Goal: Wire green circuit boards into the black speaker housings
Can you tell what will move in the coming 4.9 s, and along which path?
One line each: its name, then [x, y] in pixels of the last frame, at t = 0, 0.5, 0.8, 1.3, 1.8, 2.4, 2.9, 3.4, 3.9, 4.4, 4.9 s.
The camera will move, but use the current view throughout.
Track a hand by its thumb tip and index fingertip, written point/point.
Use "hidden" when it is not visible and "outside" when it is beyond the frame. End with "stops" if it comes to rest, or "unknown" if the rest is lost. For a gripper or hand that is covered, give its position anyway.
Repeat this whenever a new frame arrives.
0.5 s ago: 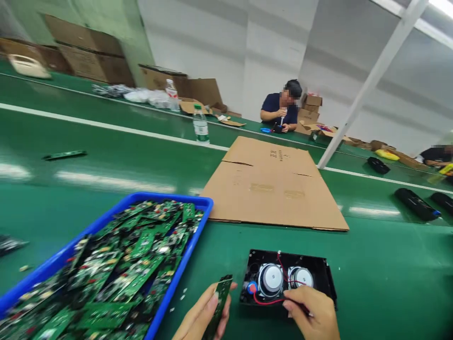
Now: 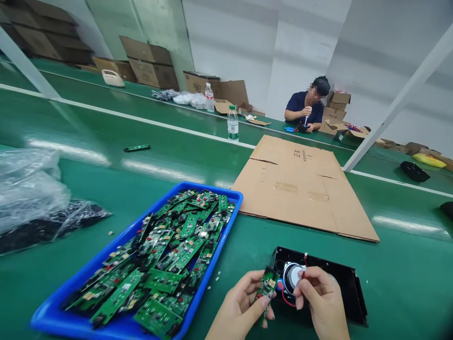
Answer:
green circuit board: [268, 288] [262, 297] [258, 304] [260, 308] [262, 310] [265, 317] [279, 308] [291, 300] [302, 292] [306, 293] [308, 295]
right hand: [300, 281]/[297, 277] [285, 289]/[278, 293] [279, 302]/[271, 307] [278, 302]/[271, 307] [277, 309]/[271, 319] [277, 313]/[270, 316] [320, 290]/[315, 282] [328, 292]/[317, 293] [325, 291]/[315, 289] [319, 291]/[312, 297] [318, 292]/[309, 282]

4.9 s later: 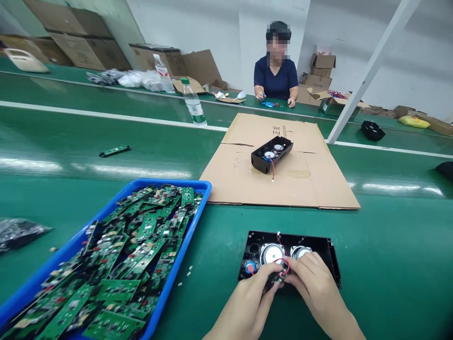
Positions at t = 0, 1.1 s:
green circuit board: [278, 277] [273, 288]
left hand: [273, 285]/[287, 273] [273, 293]/[279, 279]
right hand: [288, 273]/[281, 262] [281, 248]/[274, 243]

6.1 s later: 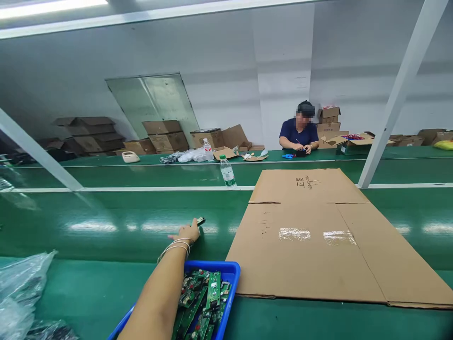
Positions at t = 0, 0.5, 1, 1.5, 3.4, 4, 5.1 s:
green circuit board: [199, 223] [221, 237] outside outside hidden outside outside
left hand: [203, 229]/[199, 223] [220, 235]/[220, 235] outside outside unknown

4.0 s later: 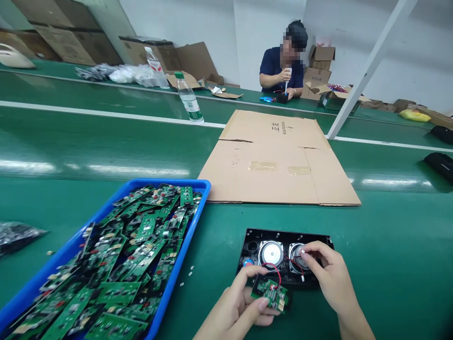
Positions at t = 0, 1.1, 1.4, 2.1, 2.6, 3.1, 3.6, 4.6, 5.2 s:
green circuit board: [270, 294] [277, 260] [277, 261] [280, 263] [285, 273] [280, 262] [282, 271] [274, 268] [273, 265]
left hand: [266, 291]/[265, 274] [278, 264]/[282, 251] [276, 263]/[283, 252] [278, 268]/[288, 256] [281, 278]/[297, 269] [281, 266]/[285, 253] [275, 279]/[283, 263] [274, 272]/[278, 263] [277, 264]/[277, 266]
right hand: [302, 251]/[299, 254] [293, 269]/[287, 272] [295, 268]/[287, 273] [294, 266]/[287, 266] [290, 270]/[285, 273] [310, 269]/[301, 277] [298, 258]/[293, 265] [300, 252]/[295, 252] [296, 261]/[293, 271]

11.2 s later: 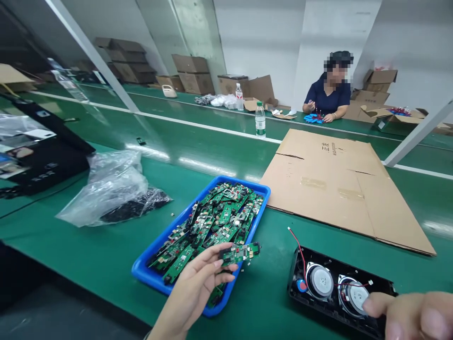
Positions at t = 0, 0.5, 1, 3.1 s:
green circuit board: [239, 254] [259, 263] [271, 283] [317, 315]
left hand: [229, 258]/[231, 244] [252, 269]/[251, 257] [265, 269]/[269, 264] [321, 319]/[317, 298]
right hand: outside/[396, 332] [304, 253]/[299, 230] [289, 270]/[283, 279] [338, 289]/[329, 296]

